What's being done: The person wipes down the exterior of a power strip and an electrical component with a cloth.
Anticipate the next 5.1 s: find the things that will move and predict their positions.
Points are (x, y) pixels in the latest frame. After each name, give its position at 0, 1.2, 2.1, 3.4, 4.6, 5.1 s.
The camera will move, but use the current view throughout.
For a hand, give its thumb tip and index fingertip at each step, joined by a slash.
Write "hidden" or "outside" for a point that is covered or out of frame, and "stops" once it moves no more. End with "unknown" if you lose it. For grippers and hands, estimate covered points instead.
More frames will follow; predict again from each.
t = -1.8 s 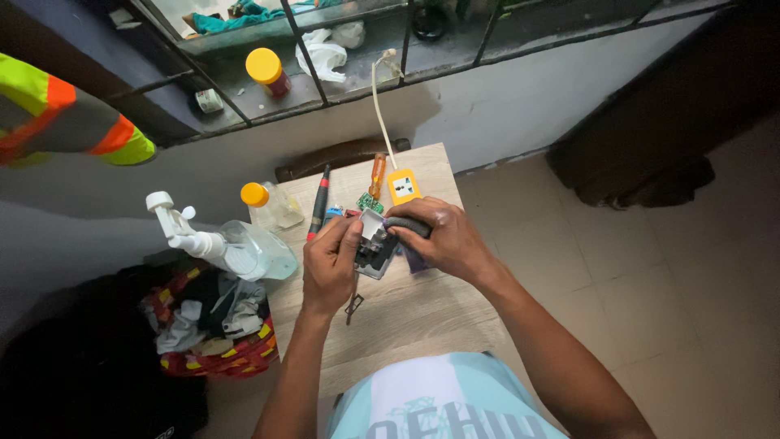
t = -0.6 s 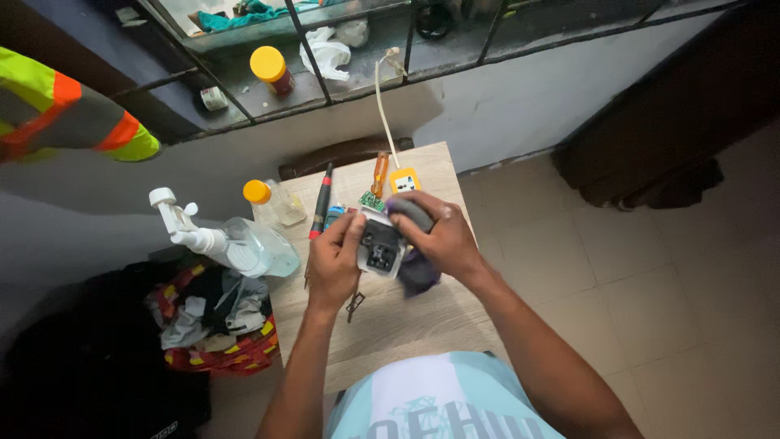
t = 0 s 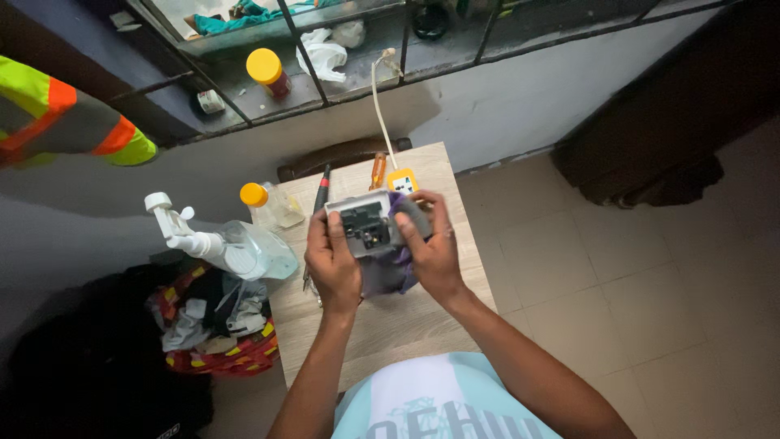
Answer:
white wall socket with black back: (363, 226) (385, 245) (371, 234) (378, 228) stops
grey cloth with purple trim: (397, 254) (415, 239) (412, 253) (420, 260) stops
left hand: (338, 219)/(349, 213) (352, 221)/(380, 225) (343, 224)/(360, 220) stops

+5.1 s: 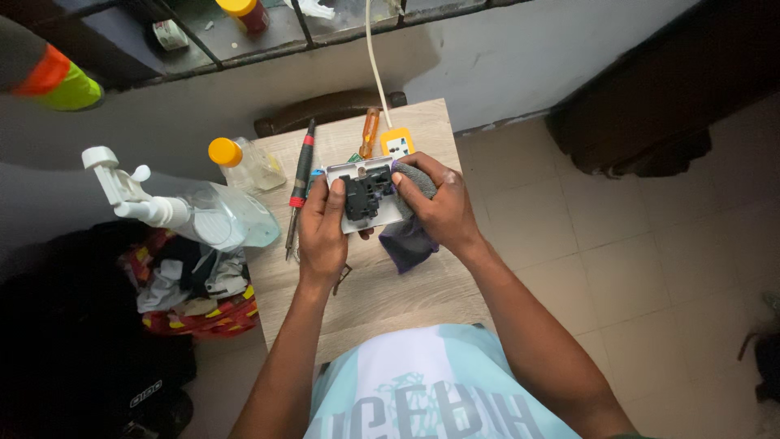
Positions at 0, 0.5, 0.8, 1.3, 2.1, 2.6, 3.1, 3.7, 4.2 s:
white wall socket with black back: (364, 195) (365, 195) (366, 195) (371, 197) (369, 201) (345, 183) (344, 179) (341, 171) (352, 170)
grey cloth with purple trim: (409, 228) (409, 229) (409, 228) (411, 230) (412, 233) (398, 236) (388, 244) (395, 240) (398, 242)
left hand: (337, 183)/(353, 185) (338, 184)/(354, 186) (340, 184)/(358, 183) (344, 185)/(363, 189) (345, 186)/(363, 187) (324, 180)/(339, 177) (325, 183)/(334, 173) (327, 180)/(332, 180) (341, 185)/(336, 182)
right hand: (395, 178)/(394, 174) (395, 178)/(394, 172) (397, 177)/(396, 172) (399, 171)/(396, 162) (398, 173)/(395, 165) (385, 190)/(385, 178) (374, 205)/(373, 181) (378, 213)/(377, 194) (376, 210)/(378, 192)

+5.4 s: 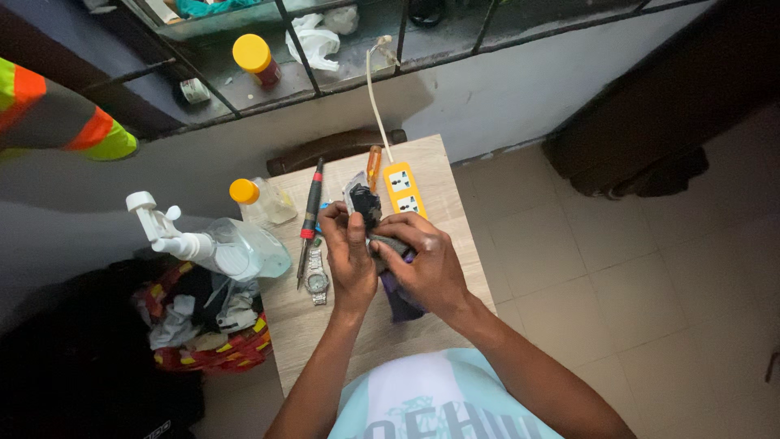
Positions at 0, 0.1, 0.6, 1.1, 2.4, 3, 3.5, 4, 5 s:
white wall socket with black back: (362, 205) (361, 205) (370, 207) (389, 222) (385, 247) (373, 234) stops
grey cloth with purple trim: (397, 278) (397, 281) (398, 264) (413, 226) (417, 247) (413, 250) (409, 261) stops
left hand: (355, 225)/(352, 208) (354, 224)/(351, 208) (361, 223)/(359, 204) (379, 233)/(381, 217) (368, 229)/(380, 224) (348, 221)/(359, 210) (349, 224)/(359, 212) (352, 219)/(367, 213) (352, 217)/(371, 211)
right hand: (378, 247)/(377, 231) (375, 250)/(373, 234) (377, 240)/(377, 225) (399, 205)/(402, 186) (392, 220)/(386, 206) (393, 216)/(391, 195) (393, 213)/(395, 196) (389, 225)/(388, 205) (388, 218)/(385, 204)

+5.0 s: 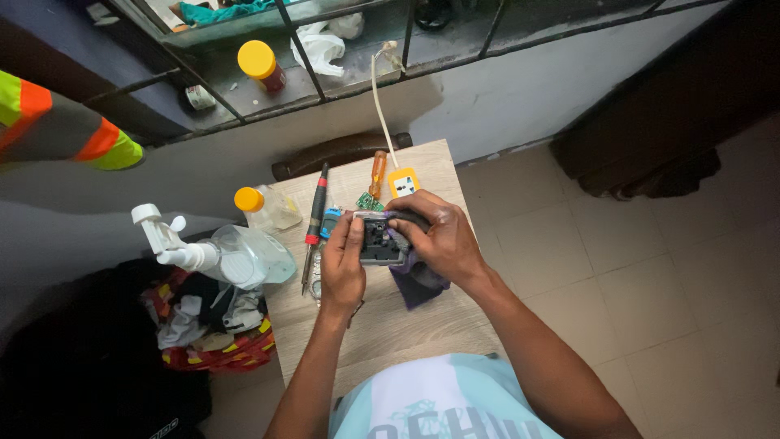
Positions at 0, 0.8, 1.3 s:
left hand: (355, 222)/(374, 216) (340, 220)/(362, 217) (378, 230)/(380, 214)
right hand: (392, 223)/(389, 210) (404, 207)/(400, 197) (395, 217)/(401, 205)

